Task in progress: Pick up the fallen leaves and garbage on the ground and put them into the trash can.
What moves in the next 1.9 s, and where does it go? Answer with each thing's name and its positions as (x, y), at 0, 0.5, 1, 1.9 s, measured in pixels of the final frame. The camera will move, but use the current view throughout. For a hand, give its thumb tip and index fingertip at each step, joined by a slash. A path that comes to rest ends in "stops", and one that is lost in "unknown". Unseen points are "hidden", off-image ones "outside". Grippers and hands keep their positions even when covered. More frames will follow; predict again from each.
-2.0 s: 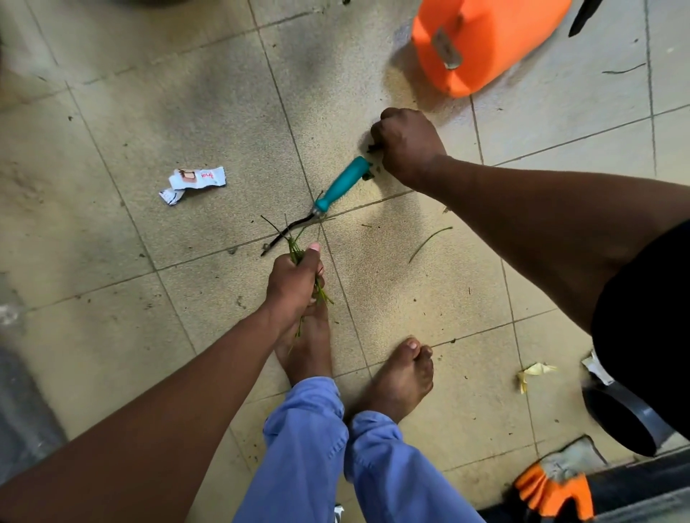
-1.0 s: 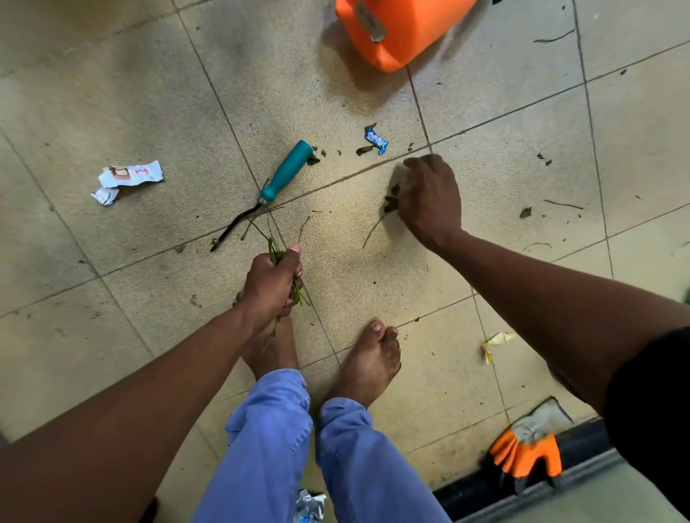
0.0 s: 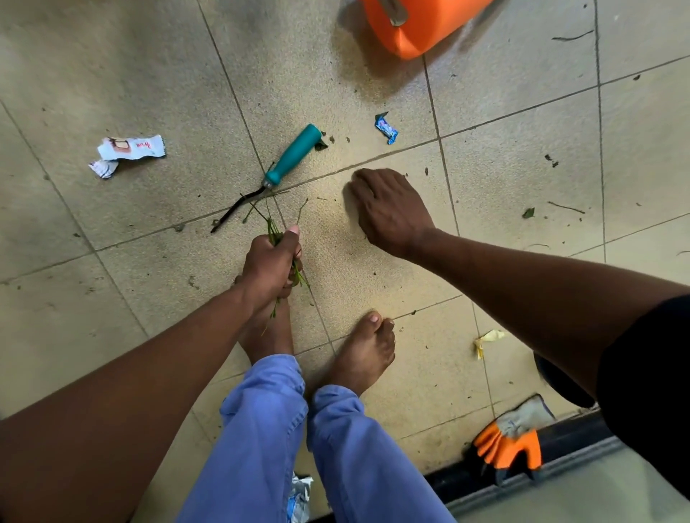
bunch of green stems and leaves: (288, 256) (291, 253) (298, 258) (300, 265)
small dark leaf scraps: hidden hidden (373, 195) (381, 211)
left hand: (295, 223)/(296, 253) (298, 224)/(299, 253) (306, 227)/(306, 257) (311, 237)/(311, 268)
right hand: (363, 203)/(362, 179) (322, 182)/(318, 154) (394, 217)/(389, 177) (381, 226)/(373, 201)

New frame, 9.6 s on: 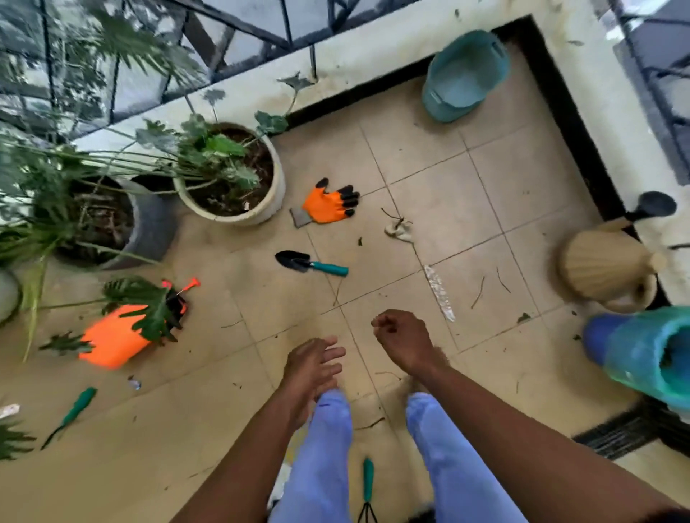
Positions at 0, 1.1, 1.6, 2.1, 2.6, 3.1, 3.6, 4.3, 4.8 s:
small crumpled off-white paper: (400, 230) (392, 234) (348, 314) (331, 350) hidden hidden hidden hidden hidden
thin brown twig: (339, 291) (339, 291) (339, 291) (339, 291) hidden hidden hidden (354, 451) (349, 420)
left hand: (324, 343)/(339, 343) (353, 299)/(360, 300) (332, 287)/(352, 291) (319, 333)/(323, 342) (297, 363)/(309, 370) (285, 389)/(291, 394) (238, 464)/(244, 455) (275, 513)/(277, 520) (296, 495)/(296, 501)
right hand: (380, 333)/(371, 330) (400, 235)/(397, 233) (350, 314)/(344, 317) (344, 300)/(339, 297) (348, 299)/(338, 302) (308, 345)/(300, 343) (245, 470)/(246, 469) (269, 489)/(262, 514) (256, 492)/(257, 493)

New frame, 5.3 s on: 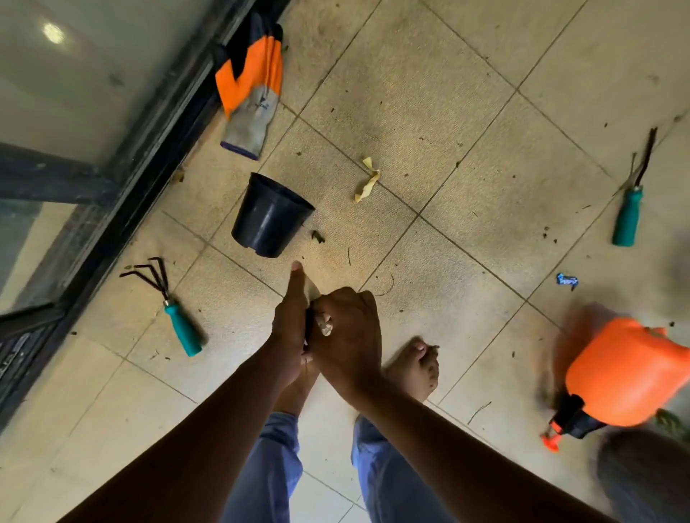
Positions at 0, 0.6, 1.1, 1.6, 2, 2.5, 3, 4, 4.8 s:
thin brown twig: hidden hidden hidden hidden (355, 306) (378, 272) (396, 247) hidden hidden
white tissue paper: (321, 319) (297, 334) (313, 334) (341, 340) (439, 268) (461, 240) (476, 221) (609, 138) (630, 118)
yellow paper scrap: (368, 180) (364, 191) (336, 236) (345, 306) (452, 247) (474, 229) (488, 217) hidden hidden
small blue candy wrapper: (567, 280) (567, 280) (567, 280) (567, 280) (567, 280) (567, 280) (552, 275) (593, 146) (602, 134)
left hand: (302, 265)/(325, 305) (306, 311)/(311, 309) (307, 290)/(317, 318) (354, 277)/(364, 324) (492, 205)/(482, 241) unknown
right hand: (315, 322)/(313, 328) (365, 194)/(364, 152) (345, 240)/(348, 234) (371, 337)/(359, 316) (634, 268)/(610, 247) unknown

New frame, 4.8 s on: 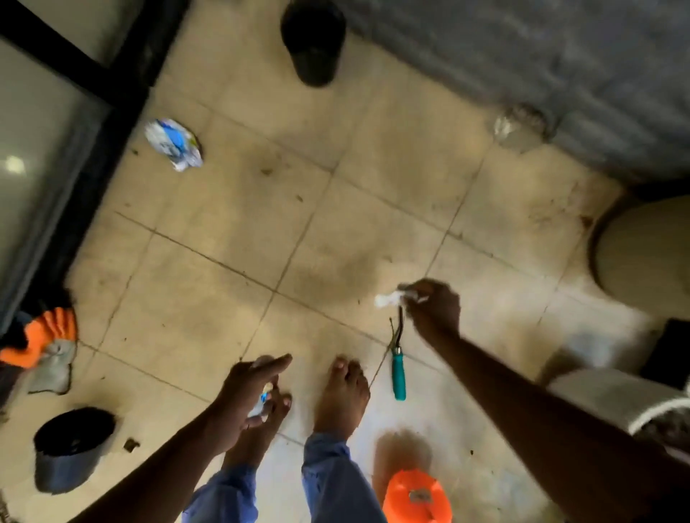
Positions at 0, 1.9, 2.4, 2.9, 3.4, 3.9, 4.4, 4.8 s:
white tissue paper: (259, 402) (187, 332) hidden hidden hidden hidden hidden hidden
small blue candy wrapper: (264, 397) (210, 338) hidden hidden hidden hidden hidden hidden
crumpled silver and blue packet: (175, 143) (177, 185) (87, 324) outside hidden hidden hidden hidden
left hand: (294, 360)/(280, 380) (184, 305)/(201, 313) (108, 321)/(106, 320) outside unknown
right hand: (402, 306)/(396, 295) (176, 179)/(163, 167) (65, 323)/(58, 312) outside unknown

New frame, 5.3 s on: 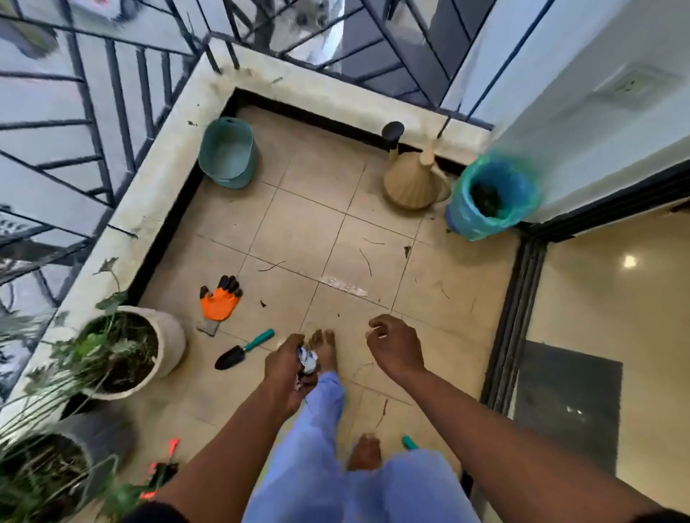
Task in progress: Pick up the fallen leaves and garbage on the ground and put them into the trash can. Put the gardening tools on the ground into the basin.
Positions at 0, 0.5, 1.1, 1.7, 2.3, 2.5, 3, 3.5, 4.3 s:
yellow paper scrap: hidden hidden hidden hidden hidden (470, 186) (507, 181) hidden hidden
crumpled silver and blue packet: (307, 360) (322, 320) (329, 321) (346, 244) (452, 182) (477, 171) (521, 185) (537, 174) (537, 174)
clear plastic strip: (345, 287) (345, 287) (330, 287) (336, 234) (446, 170) (488, 160) (544, 181) hidden hidden
left hand: (301, 338)/(299, 354) (318, 315)/(317, 321) (327, 316)/(328, 320) (311, 245)/(341, 245) (437, 175)/(431, 196) (475, 168)/(482, 172) (503, 174)/(519, 175) (437, 280)/(433, 289) (596, 131)/(587, 149)
right hand: (370, 337)/(367, 329) (359, 293)/(359, 286) (343, 287)/(342, 288) (360, 244)/(348, 241) (449, 171)/(445, 168) (479, 168)/(476, 165) (532, 182)/(516, 186) (528, 195)/(513, 202) (615, 135)/(608, 135)

